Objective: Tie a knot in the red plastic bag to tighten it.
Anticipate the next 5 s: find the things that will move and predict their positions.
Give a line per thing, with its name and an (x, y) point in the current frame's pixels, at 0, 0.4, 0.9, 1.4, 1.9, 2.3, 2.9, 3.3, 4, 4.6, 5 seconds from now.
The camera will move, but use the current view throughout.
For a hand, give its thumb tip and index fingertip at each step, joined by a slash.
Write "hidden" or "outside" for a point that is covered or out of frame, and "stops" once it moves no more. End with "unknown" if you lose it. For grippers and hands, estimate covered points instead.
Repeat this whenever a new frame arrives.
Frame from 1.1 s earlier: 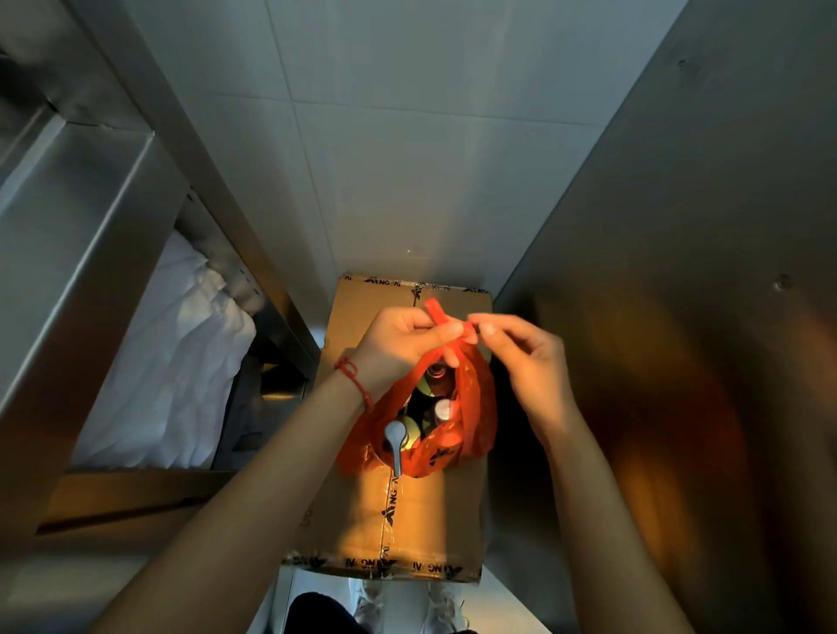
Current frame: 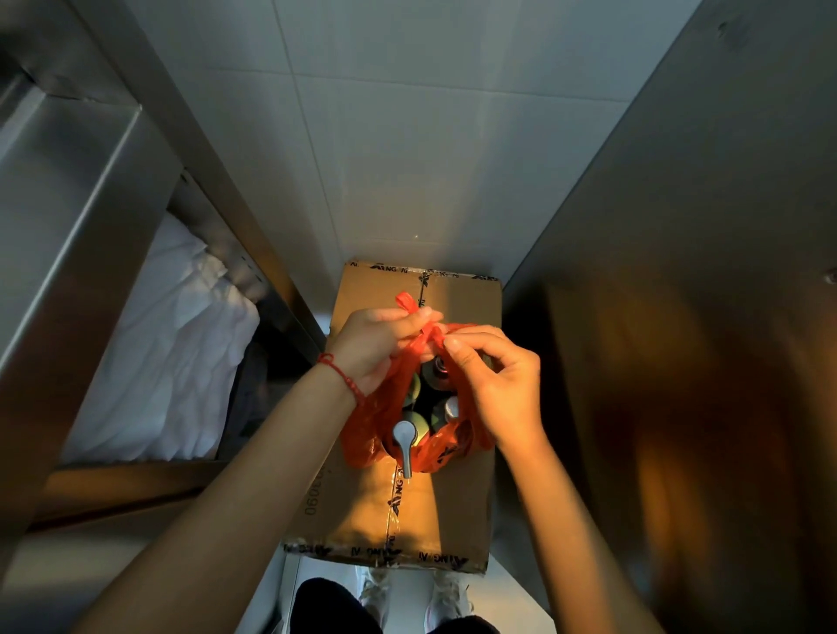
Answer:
red plastic bag of bottles: (421, 399) (418, 402) (419, 402) (422, 400) (425, 398) (432, 395) (421, 395) (436, 383) (434, 383) (413, 415) (432, 574)
left hand: (432, 312)/(442, 318) (438, 318)/(442, 326) (433, 319)/(434, 328) (428, 314)/(440, 322) (440, 314)/(451, 315) (416, 312)/(425, 333) (355, 339)/(363, 342) (453, 310)/(457, 298) (448, 298)/(463, 291) (431, 303)/(450, 299) (359, 493)/(356, 449)
right hand: (444, 342)/(441, 334) (422, 356)/(433, 321) (434, 353)/(443, 372) (436, 350)/(442, 359) (441, 327)/(441, 351) (483, 322)/(471, 322) (527, 351)/(520, 347) (478, 307)/(478, 310) (445, 345)/(434, 319) (429, 350)/(419, 355) (453, 472)/(445, 498)

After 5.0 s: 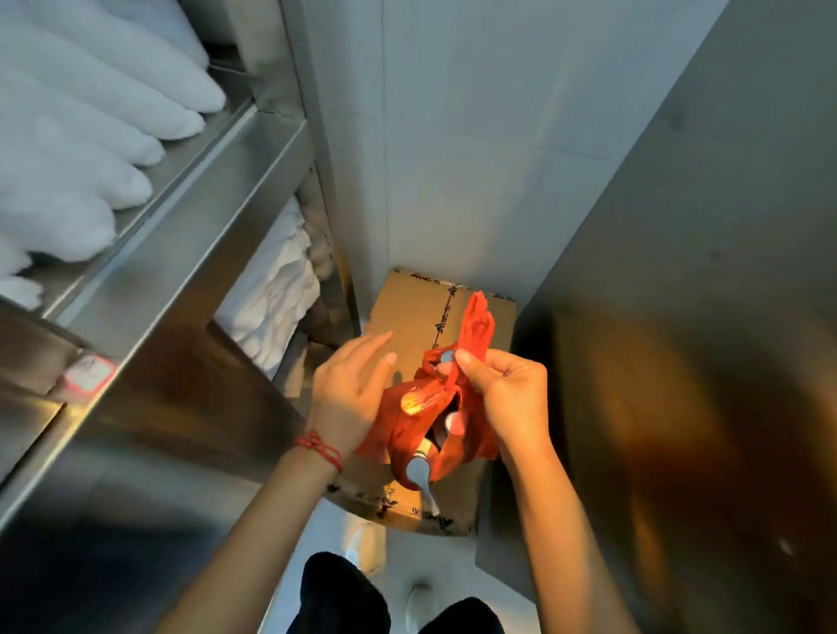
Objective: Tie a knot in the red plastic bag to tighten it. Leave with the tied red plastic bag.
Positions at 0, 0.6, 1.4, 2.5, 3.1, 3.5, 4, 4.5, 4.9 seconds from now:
red plastic bag of bottles: (429, 412) outside outside hidden hidden hidden hidden hidden hidden
left hand: (391, 356)/(391, 337) outside/(269, 613) outside unknown
right hand: (453, 353)/(445, 361) (435, 543)/(423, 566) outside unknown

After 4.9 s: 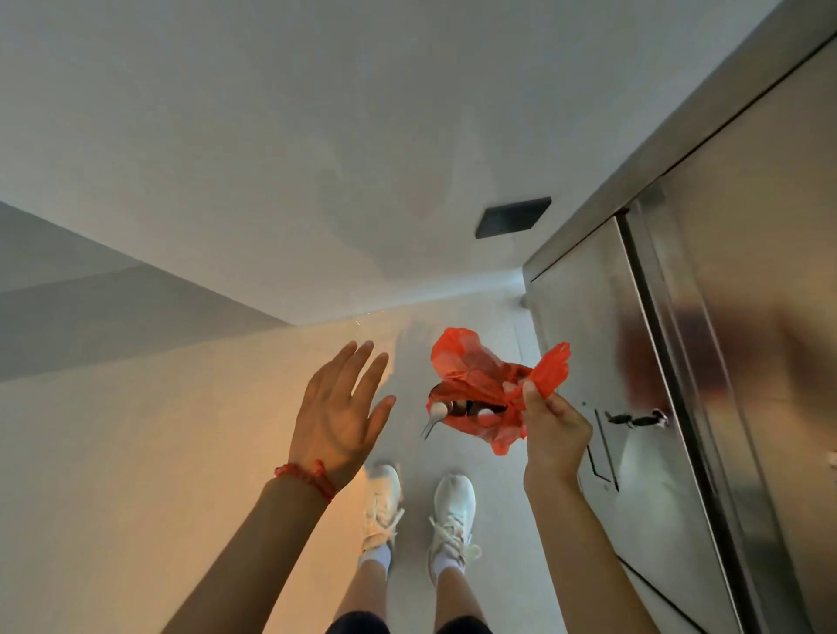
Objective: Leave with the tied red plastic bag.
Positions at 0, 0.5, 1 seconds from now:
red plastic bag of bottles: (481, 390) (460, 363) (459, 348)
left hand: (395, 382)/(377, 367) (402, 370)/(392, 352) (403, 365)/(394, 351)
right hand: (521, 380)/(516, 380) (488, 351)/(485, 355) (487, 338)/(483, 340)

